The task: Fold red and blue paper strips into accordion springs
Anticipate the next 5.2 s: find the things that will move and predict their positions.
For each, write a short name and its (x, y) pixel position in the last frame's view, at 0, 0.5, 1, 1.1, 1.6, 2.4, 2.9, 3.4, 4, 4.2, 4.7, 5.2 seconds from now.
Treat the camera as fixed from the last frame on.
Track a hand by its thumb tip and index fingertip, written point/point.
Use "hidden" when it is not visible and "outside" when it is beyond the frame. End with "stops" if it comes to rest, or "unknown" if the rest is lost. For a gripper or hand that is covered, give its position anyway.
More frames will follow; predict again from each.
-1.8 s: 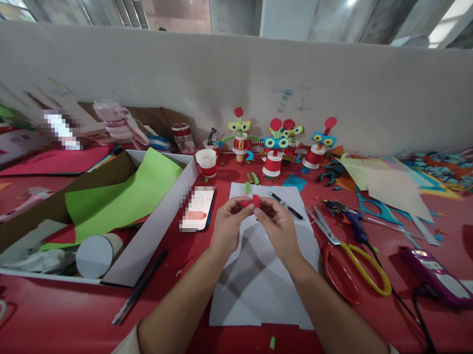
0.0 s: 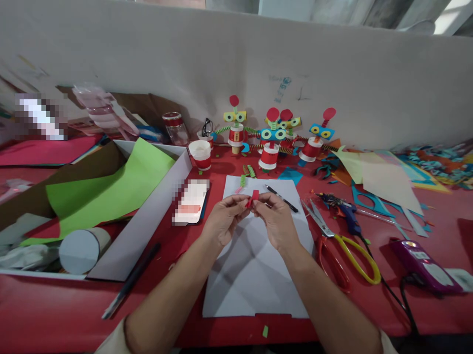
red folded paper strip: (253, 199) (248, 196) (250, 193) (249, 192) (245, 194) (248, 197) (245, 198) (247, 198) stops
right hand: (253, 202)/(255, 203) (249, 204)/(245, 195) (254, 199)/(248, 197) (253, 200)/(248, 198) (250, 202)/(249, 199) (255, 201)/(255, 207) (245, 206)/(247, 195) (249, 203)/(244, 202) (247, 204)/(245, 198) (249, 203)/(246, 200) (249, 204)/(248, 199) (253, 204)/(250, 200)

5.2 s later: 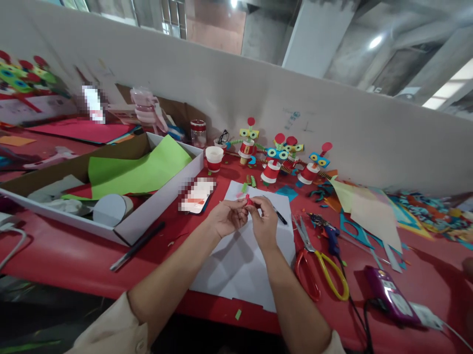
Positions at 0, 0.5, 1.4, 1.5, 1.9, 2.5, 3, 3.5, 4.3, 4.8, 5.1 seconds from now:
left hand: (247, 204)/(244, 199) (242, 202)/(240, 196) (247, 203)/(246, 199) (247, 203)/(245, 199) (245, 204)/(242, 197) (244, 202)/(242, 196) (245, 201)/(241, 198) (242, 197)/(240, 194) (243, 193)/(246, 197) (246, 201)/(245, 197) (249, 202)/(245, 199)
right hand: (249, 205)/(247, 201) (246, 206)/(244, 201) (251, 204)/(251, 203) (251, 204)/(251, 204) (257, 200)/(259, 204) (256, 201)/(254, 202) unknown

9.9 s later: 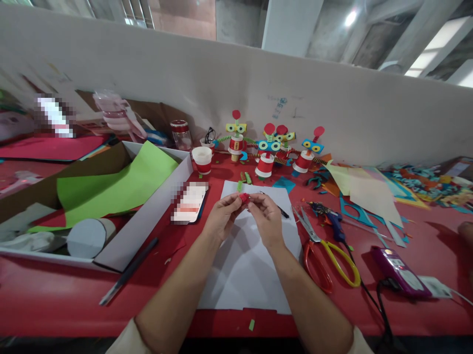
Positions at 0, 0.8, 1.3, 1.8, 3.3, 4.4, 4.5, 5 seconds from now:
scissors with red and yellow handles: (319, 243) (319, 243) (319, 248) (295, 246) (283, 242) (320, 247) stops
right hand: (249, 203)/(249, 199) (321, 260)/(323, 247) (326, 264)/(325, 245) (287, 265)/(297, 237) (283, 251)/(283, 232) (244, 203)/(246, 193) (245, 203)/(246, 196) (253, 204)/(248, 201)

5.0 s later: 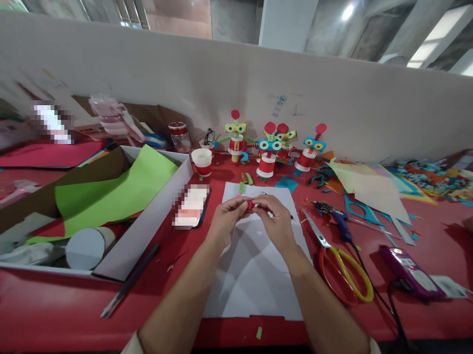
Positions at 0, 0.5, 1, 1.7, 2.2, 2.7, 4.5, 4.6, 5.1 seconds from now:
red folded paper strip: (250, 205) (253, 202) (245, 202) (233, 194) (247, 200) (248, 199) (244, 195) (240, 197) (238, 193)
blue hot glue gun: (337, 216) (337, 216) (337, 216) (340, 209) (298, 214) (290, 217) hidden (330, 207) (328, 209)
left hand: (250, 202)/(250, 199) (250, 206)/(247, 200) (245, 205)/(244, 199) (233, 195)/(230, 192) (245, 202)/(244, 197) (246, 203)/(244, 197) (244, 195)/(232, 195) (241, 194)/(230, 196) (236, 194)/(235, 191)
right hand: (257, 206)/(251, 204) (254, 210)/(251, 207) (293, 206)/(290, 198) (333, 218)/(337, 219) (291, 224)/(292, 218) (281, 230)/(283, 220) unknown

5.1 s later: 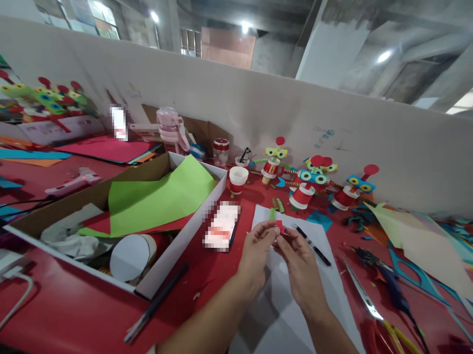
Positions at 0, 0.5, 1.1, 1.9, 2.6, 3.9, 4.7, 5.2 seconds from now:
left hand: (280, 229)/(276, 223) (284, 233)/(278, 230) (286, 238)/(284, 229) (285, 238)/(282, 228) (283, 239)/(279, 234) (284, 238)/(275, 231) (284, 239)/(280, 231) (282, 236)/(275, 235)
right hand: (280, 236)/(280, 229) (285, 235)/(283, 231) (286, 236)/(283, 233) (286, 239)/(284, 229) (287, 237)/(284, 232) (285, 241)/(281, 229) (283, 242)/(283, 231) (315, 245)/(306, 236)

